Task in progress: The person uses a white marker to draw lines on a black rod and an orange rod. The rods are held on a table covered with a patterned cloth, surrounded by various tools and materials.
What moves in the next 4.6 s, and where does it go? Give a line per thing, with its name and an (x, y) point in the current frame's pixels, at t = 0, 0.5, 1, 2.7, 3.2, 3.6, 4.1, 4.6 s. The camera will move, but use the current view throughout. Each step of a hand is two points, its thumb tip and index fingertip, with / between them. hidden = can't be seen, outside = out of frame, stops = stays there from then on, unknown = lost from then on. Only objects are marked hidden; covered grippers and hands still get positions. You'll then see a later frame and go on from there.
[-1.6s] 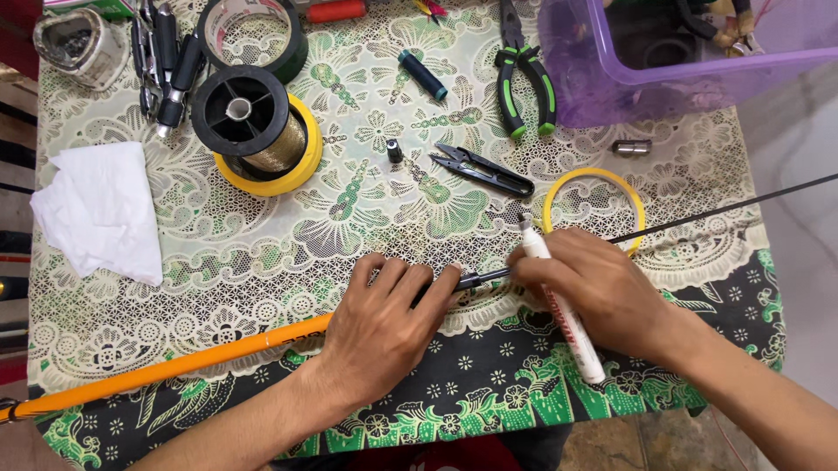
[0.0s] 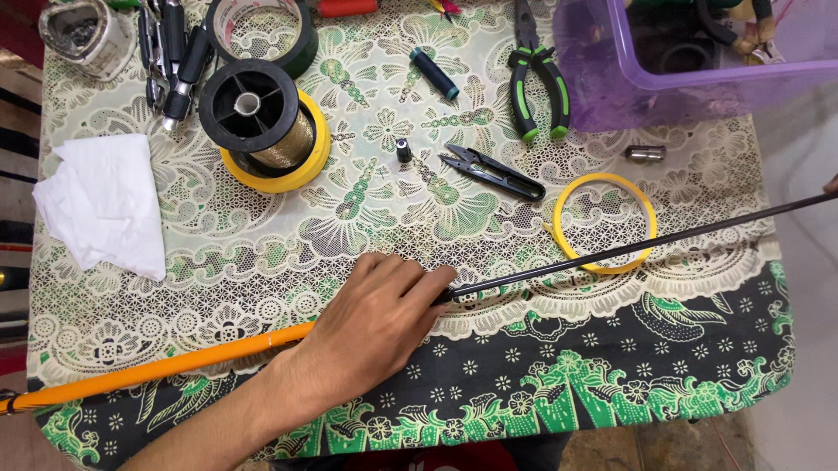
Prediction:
white marker pen: hidden hidden (771, 263) hidden hidden hidden (569, 313) (555, 272)
orange and black telescopic fishing rod: (393, 310) (390, 310) (389, 315) (388, 312) (386, 312) (388, 313) (384, 306) (379, 284)
left hand: (446, 306)/(447, 283) (421, 303)/(450, 288) (421, 309)/(458, 291) (438, 307)/(448, 281) (436, 306)/(444, 290) (429, 305)/(446, 296) (430, 298)/(448, 282) (431, 270)/(434, 249)

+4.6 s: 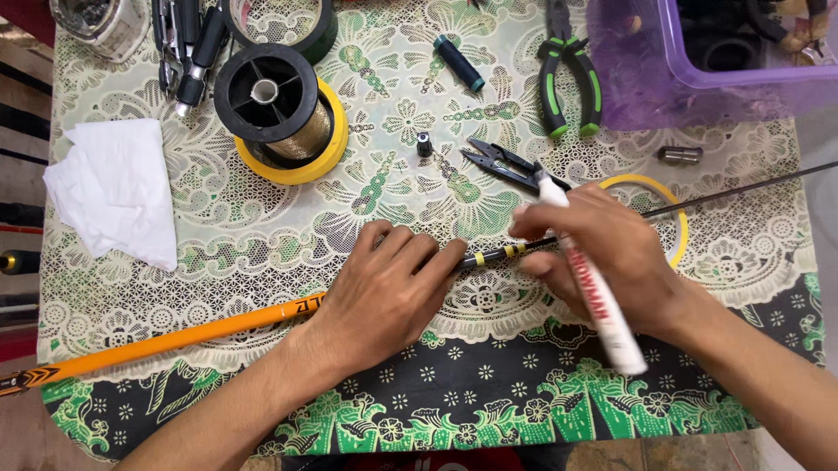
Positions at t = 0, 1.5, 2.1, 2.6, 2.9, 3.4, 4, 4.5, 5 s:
white marker pen: (591, 277) (615, 221) (608, 222) (594, 230) (596, 233) (595, 235) (596, 238) (589, 230) (585, 219)
orange and black telescopic fishing rod: (399, 281) (390, 280) (397, 276) (394, 278) (395, 278) (400, 277) (401, 275) (399, 263) (399, 261)
right hand: (519, 266)/(523, 227) (521, 214)/(512, 204) (514, 217)/(508, 201) (507, 223)/(502, 208) (506, 225)/(502, 211) (503, 225)/(499, 212) (500, 230)/(497, 221) (498, 230)/(489, 219) (494, 227)/(485, 216)

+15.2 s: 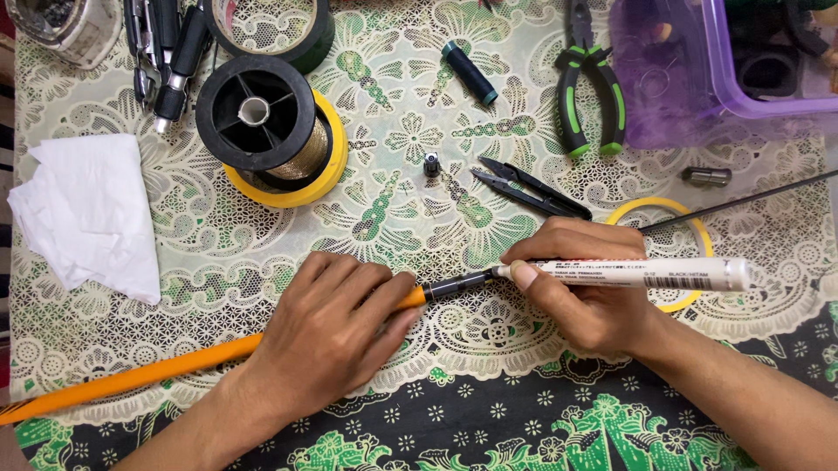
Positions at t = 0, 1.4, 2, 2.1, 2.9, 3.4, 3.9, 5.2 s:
white marker pen: (621, 273) (656, 265) (643, 277) (639, 289) (623, 289) (623, 286) (625, 284) (631, 280)
left hand: (423, 310)/(410, 284) (493, 283)/(476, 278) (491, 289)/(468, 284) (484, 286)/(470, 279) (494, 289)/(472, 269) (494, 289)/(471, 272) stops
right hand: (518, 263)/(506, 264) (545, 256)/(526, 252) (535, 269)/(523, 263) (531, 272)/(519, 269) (521, 271)/(514, 277) (523, 270)/(518, 282) (526, 264)/(520, 276) (527, 266)/(526, 281)

